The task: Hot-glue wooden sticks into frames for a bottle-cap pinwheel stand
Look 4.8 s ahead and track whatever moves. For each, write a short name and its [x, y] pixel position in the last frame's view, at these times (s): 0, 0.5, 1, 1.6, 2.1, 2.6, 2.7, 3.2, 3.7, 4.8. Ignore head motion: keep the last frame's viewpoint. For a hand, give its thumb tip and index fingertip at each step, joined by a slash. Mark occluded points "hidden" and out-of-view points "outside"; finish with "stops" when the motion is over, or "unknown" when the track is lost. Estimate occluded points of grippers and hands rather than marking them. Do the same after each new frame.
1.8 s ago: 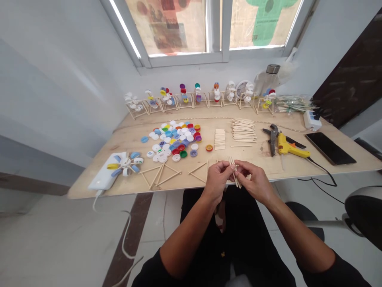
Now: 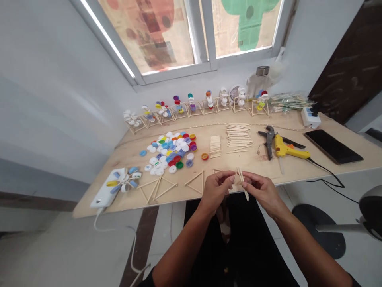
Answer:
thin wooden stick: [243, 184] [222, 192] [220, 180] [205, 176] hidden hidden hidden [207, 183] [208, 185] hidden
thin wooden stick: [245, 184] [225, 192] [223, 177] [218, 171] [226, 179] stops
left hand: [236, 178]/[237, 175] [216, 179]/[216, 182] [218, 193]/[220, 191] [204, 179]/[206, 182] [201, 165]/[200, 170] [197, 171]/[199, 172] [196, 176]/[198, 176] [200, 186]/[203, 187] [199, 187]/[203, 186] [210, 185]/[213, 185]
right hand: [242, 183]/[237, 174] [220, 193]/[215, 187] [220, 181]/[220, 177] [221, 175]/[221, 170] [234, 174]/[233, 169] [235, 174]/[234, 170] [234, 175]/[234, 170] [233, 176]/[232, 172] [233, 177]/[232, 173] [292, 157]/[290, 146]

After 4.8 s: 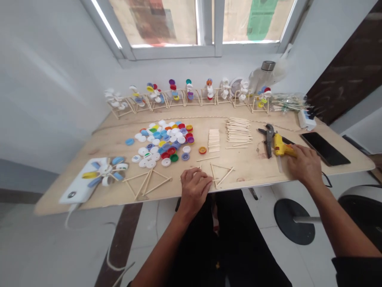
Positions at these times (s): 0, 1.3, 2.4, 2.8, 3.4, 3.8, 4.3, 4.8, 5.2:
yellow hot glue gun: [284, 148] [287, 149] [268, 170] [256, 172] [240, 175] [231, 175] stops
thin wooden stick: [226, 176] [226, 176] [228, 171] [226, 171] [216, 174] [214, 176] stops
left hand: [211, 182]/[213, 182] [202, 165]/[204, 167] [225, 176]/[225, 180] [220, 179]/[221, 182] [213, 180]/[215, 177] [212, 183]/[215, 177] stops
right hand: [290, 157]/[290, 147] [284, 160]/[284, 153] [261, 176]/[260, 172] [250, 180]/[250, 177] [239, 184]/[241, 183] [230, 184]/[236, 185] [228, 180]/[233, 181] stops

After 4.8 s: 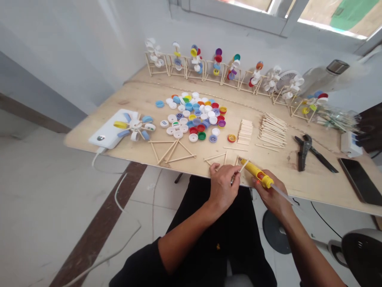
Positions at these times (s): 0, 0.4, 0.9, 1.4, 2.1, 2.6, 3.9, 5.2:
yellow hot glue gun: [257, 173] [259, 173] [259, 174] [260, 174] [260, 174] [261, 176] [322, 164] [328, 171]
thin wooden stick: [242, 169] [242, 169] [242, 169] [242, 169] [243, 169] [242, 168] [242, 164] [251, 169]
left hand: [237, 175]/[242, 171] [238, 175]/[243, 172] [238, 175]/[243, 172] [238, 175]/[243, 172] [238, 175]/[243, 172] [238, 175]/[243, 171] [238, 175]/[244, 171] [236, 154]/[238, 154]
right hand: [255, 179]/[257, 179] [255, 179]/[258, 181] [254, 179]/[259, 183] [255, 179]/[259, 183] [255, 179]/[259, 180] [255, 182]/[258, 182] [323, 169]/[324, 164] [251, 167]/[250, 174]

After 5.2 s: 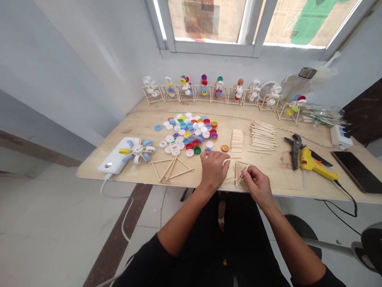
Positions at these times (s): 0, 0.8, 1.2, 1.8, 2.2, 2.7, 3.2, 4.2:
thin wooden stick: [233, 159] [232, 160] [229, 164] stops
left hand: [228, 162]/[230, 162] [226, 155]/[228, 157] [224, 163]/[223, 168] [221, 161]/[222, 166] [221, 161]/[222, 165] [222, 161]/[222, 165] [223, 162]/[222, 166] [216, 184]/[216, 185]

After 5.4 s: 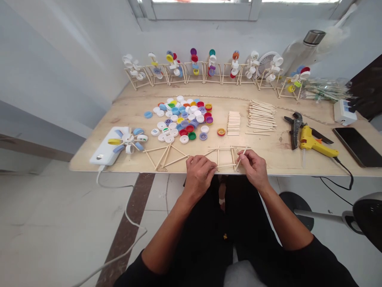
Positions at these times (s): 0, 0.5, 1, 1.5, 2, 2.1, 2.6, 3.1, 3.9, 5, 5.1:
left hand: [214, 167]/[215, 170] [215, 167]/[217, 169] [217, 166]/[218, 168] [216, 164]/[217, 166] [216, 165]/[217, 167] [216, 164]/[217, 166] [203, 159]/[208, 157] [227, 164]/[228, 164] [227, 164]/[226, 167] stops

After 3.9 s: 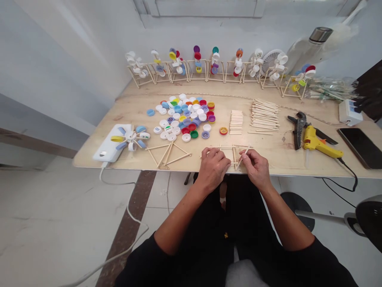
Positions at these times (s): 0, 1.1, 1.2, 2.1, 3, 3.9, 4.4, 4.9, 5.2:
thin wooden stick: [232, 163] [232, 164] [232, 164] [232, 163] [232, 164] hidden hidden [229, 166] [224, 168]
left hand: [229, 163]/[228, 166] [230, 164]/[228, 167] [229, 163]/[228, 166] [228, 162]/[228, 165] [227, 163]/[229, 166] [226, 165]/[227, 169] [226, 165]/[228, 166] [222, 166]/[227, 163] [208, 165]/[211, 162]

